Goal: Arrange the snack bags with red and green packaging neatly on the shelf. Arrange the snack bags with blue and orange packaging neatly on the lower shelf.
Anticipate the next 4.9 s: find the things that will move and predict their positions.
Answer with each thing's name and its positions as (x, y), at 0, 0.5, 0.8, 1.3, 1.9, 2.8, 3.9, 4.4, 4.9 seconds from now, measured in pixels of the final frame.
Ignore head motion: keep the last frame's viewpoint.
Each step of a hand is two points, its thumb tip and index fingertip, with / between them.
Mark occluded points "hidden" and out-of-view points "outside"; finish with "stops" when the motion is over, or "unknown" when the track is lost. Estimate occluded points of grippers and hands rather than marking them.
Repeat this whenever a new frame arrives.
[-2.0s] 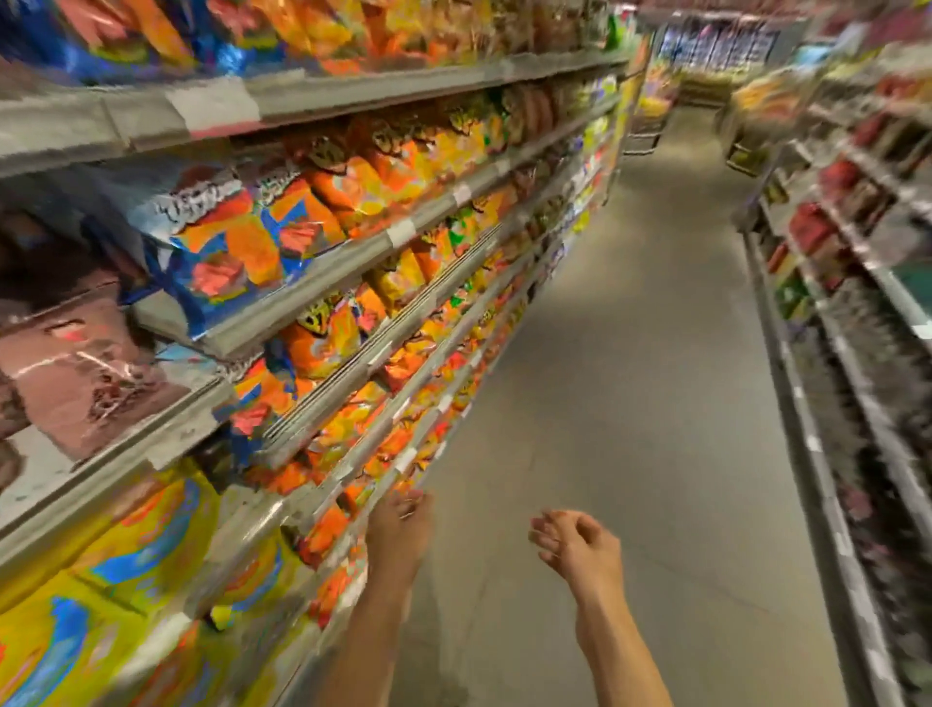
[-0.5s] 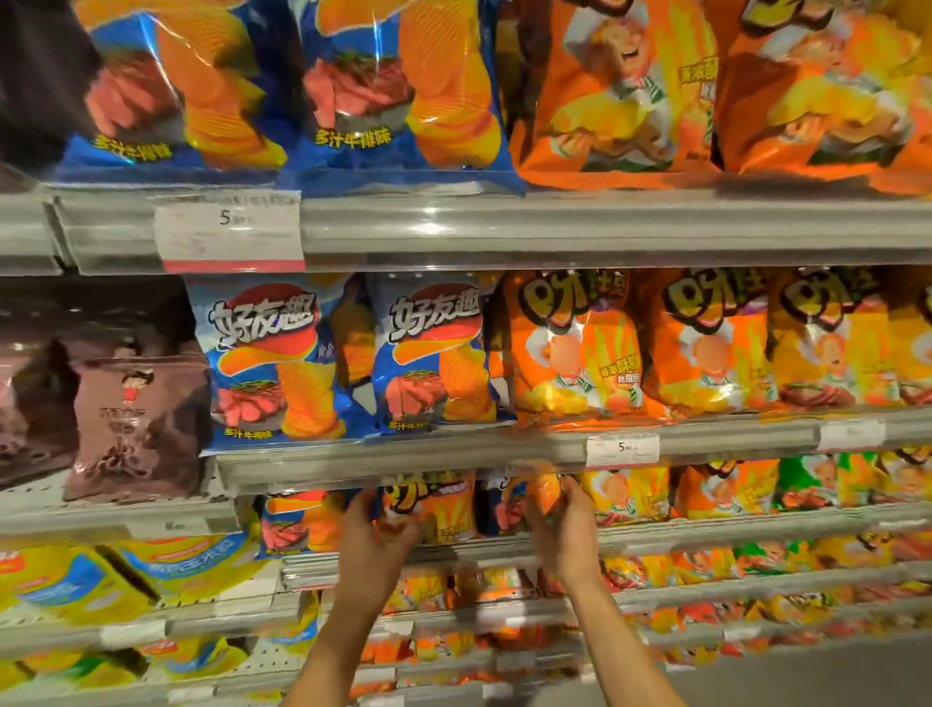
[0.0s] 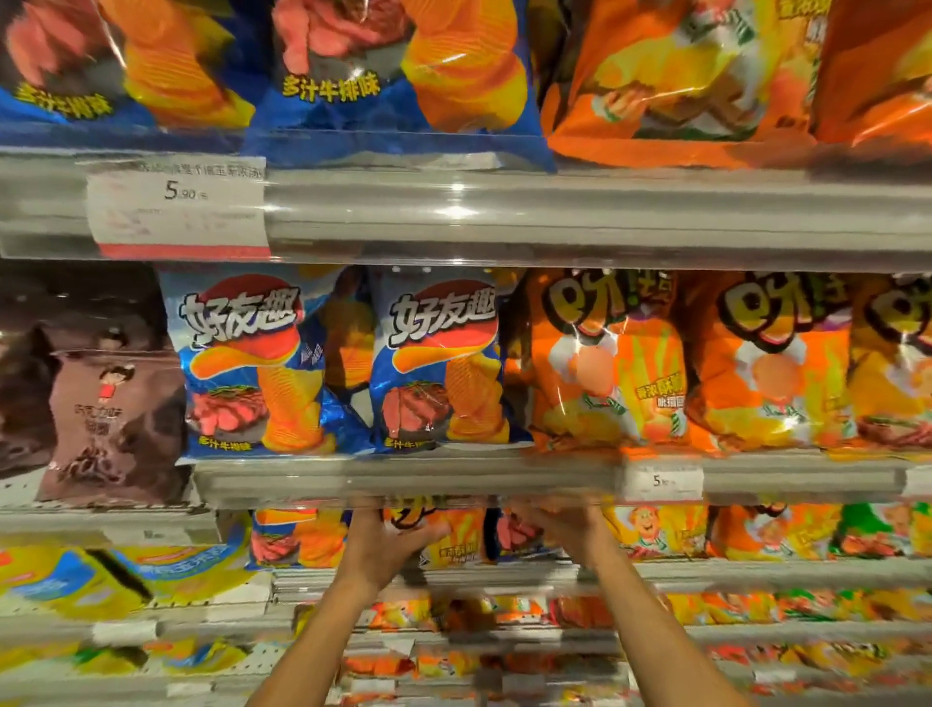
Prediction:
orange potato stick bag: (437, 534) (445, 540) (436, 547) (484, 533) (560, 526) (549, 526) stops
blue steak chip bag: (531, 530) (532, 533) (553, 552) (624, 594) (691, 609) (458, 608) (424, 525) (406, 528) (406, 528)
left hand: (448, 532)/(422, 485) (448, 520)/(425, 516) (445, 528)/(410, 512) (492, 511)/(445, 503) (561, 526)/(540, 520) (361, 627)/(366, 594) (383, 609)/(347, 550) (588, 631)/(566, 590) (690, 535)/(614, 510)

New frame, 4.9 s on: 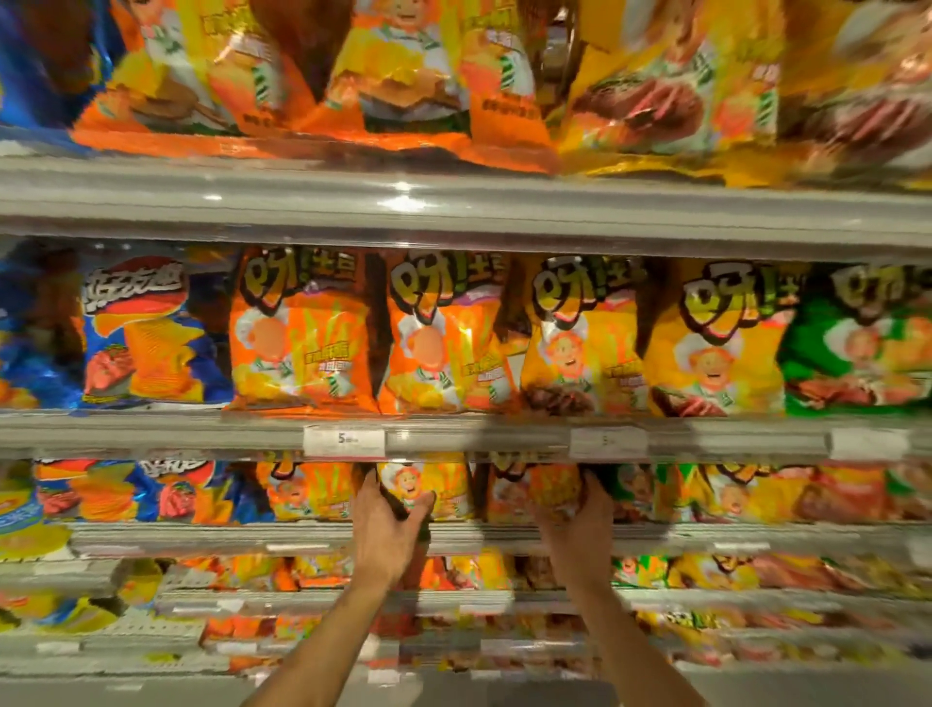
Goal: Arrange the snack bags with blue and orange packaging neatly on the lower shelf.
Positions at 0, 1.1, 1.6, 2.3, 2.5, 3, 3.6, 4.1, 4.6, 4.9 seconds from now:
yellow potato stick bag: (427, 490) (446, 486) (536, 487) (541, 489) (534, 481) (541, 490) stops
orange potato stick bag: (534, 491) (556, 502) (666, 554) (631, 572) (585, 583) (432, 531) (414, 490) stops
left hand: (432, 496)/(383, 476) (458, 489)/(422, 464) (547, 494)/(495, 463) (558, 503)/(528, 485) (526, 519)/(497, 487) (362, 573)/(357, 516) (365, 562)/(359, 504) (397, 571)/(378, 514) (603, 551)/(592, 528) (664, 520)/(608, 492)
right hand: (523, 503)/(576, 476) (548, 501)/(570, 488) (656, 585)/(676, 563) (632, 624)/(658, 580) (595, 645)/(619, 591) (422, 555)/(454, 519) (406, 493)/(443, 462) (428, 529)/(464, 475) (674, 550)/(671, 540) (773, 538)/(797, 520)

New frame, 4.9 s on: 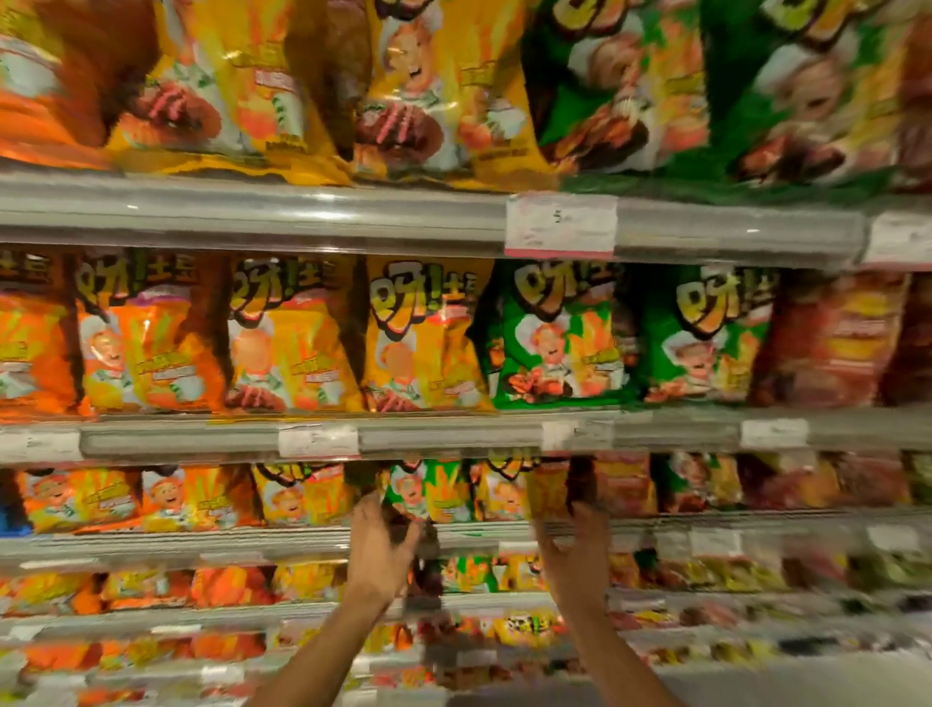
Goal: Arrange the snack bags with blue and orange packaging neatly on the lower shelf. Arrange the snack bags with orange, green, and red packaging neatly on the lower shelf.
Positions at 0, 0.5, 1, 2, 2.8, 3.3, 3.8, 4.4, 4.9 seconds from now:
green potato stick bag: (428, 490) (435, 492) (436, 492) (538, 487) stops
yellow potato stick bag: (520, 488) (522, 491) (528, 488) (640, 576) (480, 536) (424, 489) (422, 489) (411, 496) (411, 496)
left hand: (421, 519)/(382, 494) (446, 501)/(416, 469) (445, 493)/(414, 464) (548, 496)/(499, 468) (398, 579)/(393, 537) (380, 563)/(368, 514) (381, 574)/(366, 517) (490, 560)/(473, 536) (633, 507)/(598, 478)
right hand: (538, 533)/(567, 515) (505, 500)/(541, 455) (517, 485)/(550, 455) (624, 610)/(657, 579) (473, 572)/(497, 522) (406, 477)/(439, 447) (398, 500)/(448, 479) (533, 530)/(533, 518) (717, 505)/(727, 500)

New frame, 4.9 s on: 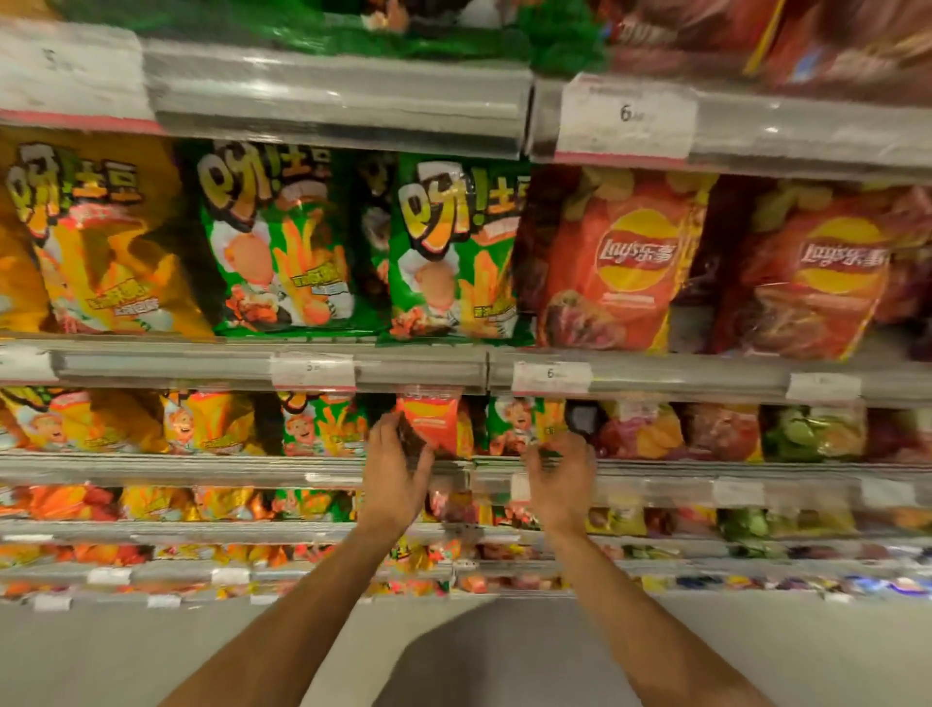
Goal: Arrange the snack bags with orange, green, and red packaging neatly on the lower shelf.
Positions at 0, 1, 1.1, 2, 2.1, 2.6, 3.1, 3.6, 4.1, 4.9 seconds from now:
red Lay's chip bag: (434, 423) (433, 427) (435, 424) (548, 426) (552, 428) (543, 429) stops
green potato stick bag: (524, 424) (521, 428) (522, 430) (666, 462) (673, 463) (601, 467) (451, 434) (428, 426) stops
left hand: (428, 448)/(401, 416) (444, 424)/(419, 415) (443, 417)/(418, 414) (565, 427)/(525, 406) (568, 429)/(528, 406) (526, 445)/(492, 439) (373, 499)/(362, 452) (371, 500)/(359, 448) (395, 514)/(374, 475) (653, 447)/(602, 422)
right hand: (530, 450)/(547, 446) (513, 414)/(537, 410) (514, 410)/(537, 411) (638, 479)/(669, 468) (644, 485)/(675, 469) (577, 495)/(607, 466) (433, 438)/(465, 421) (405, 417)/(449, 404) (428, 446)/(467, 417) (759, 457)/(766, 450)

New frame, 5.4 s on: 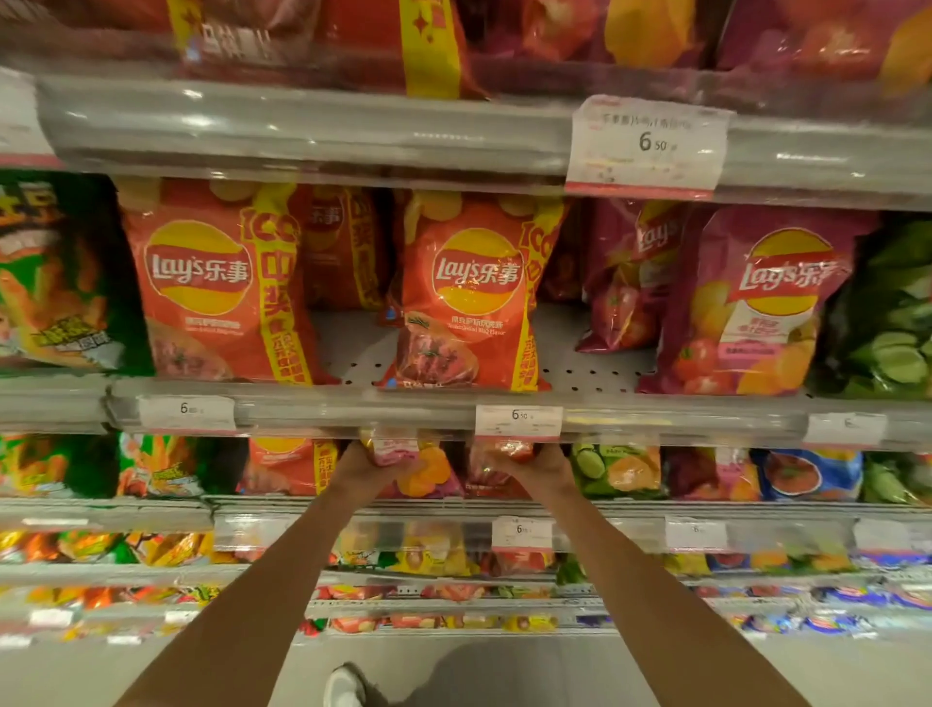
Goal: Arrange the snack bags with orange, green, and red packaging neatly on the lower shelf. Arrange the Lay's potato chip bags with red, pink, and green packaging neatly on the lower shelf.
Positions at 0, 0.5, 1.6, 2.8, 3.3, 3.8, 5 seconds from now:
pink Lay's chip bag: (409, 465) (406, 463) (496, 464) (521, 469) stops
red Lay's chip bag: (498, 465) (492, 464) (598, 489) (422, 478) (400, 461) (396, 460) (390, 466)
left hand: (414, 469)/(400, 449) (413, 469)/(400, 446) (501, 456)/(475, 444) (340, 528)/(324, 500) (333, 535)/(318, 488) (345, 535)/(321, 491) (632, 443)/(553, 423)
right hand: (485, 458)/(513, 439) (474, 450)/(499, 440) (573, 500)/(612, 479) (397, 491)/(449, 449) (374, 462)/(431, 436) (375, 471)/(435, 441) (692, 473)/(721, 446)

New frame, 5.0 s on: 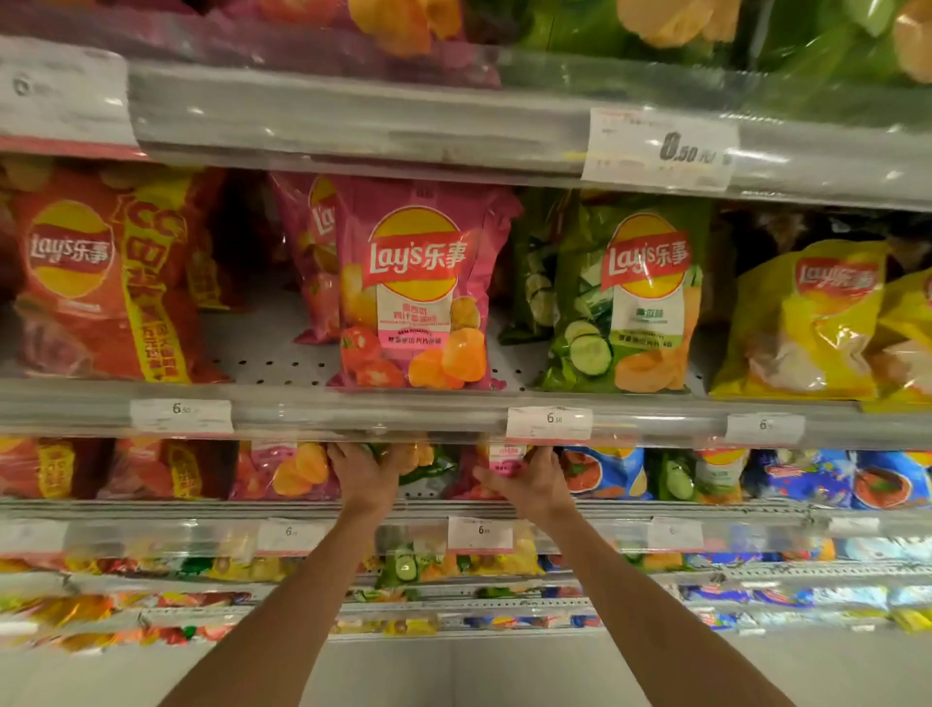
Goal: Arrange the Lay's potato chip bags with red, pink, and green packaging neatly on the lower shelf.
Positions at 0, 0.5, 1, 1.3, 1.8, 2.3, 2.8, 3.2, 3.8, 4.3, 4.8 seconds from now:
green Lay's chip bag: (415, 462) (405, 465) (395, 468) (400, 468) (470, 466) (511, 464) stops
pink Lay's chip bag: (495, 469) (480, 472) (475, 471) (488, 473) (617, 498) (633, 517) (490, 498) (380, 463) (385, 463) stops
left hand: (411, 441)/(337, 420) (391, 416)/(388, 431) (402, 447)/(369, 429) (409, 458)/(377, 445) (479, 459)/(444, 456) (527, 471)/(485, 472) (413, 502)/(403, 487) (308, 560)/(300, 515) (320, 533)/(307, 492) (445, 539)/(447, 528) (598, 516)/(583, 501)
right hand: (475, 473)/(527, 444) (468, 462)/(501, 447) (462, 455)/(502, 454) (480, 464)/(523, 449) (590, 518)/(634, 501) (599, 556)/(637, 535) (465, 524)/(511, 495) (363, 449)/(411, 449) (364, 490)/(426, 456) (530, 525)/(547, 507) (722, 505)/(742, 498)

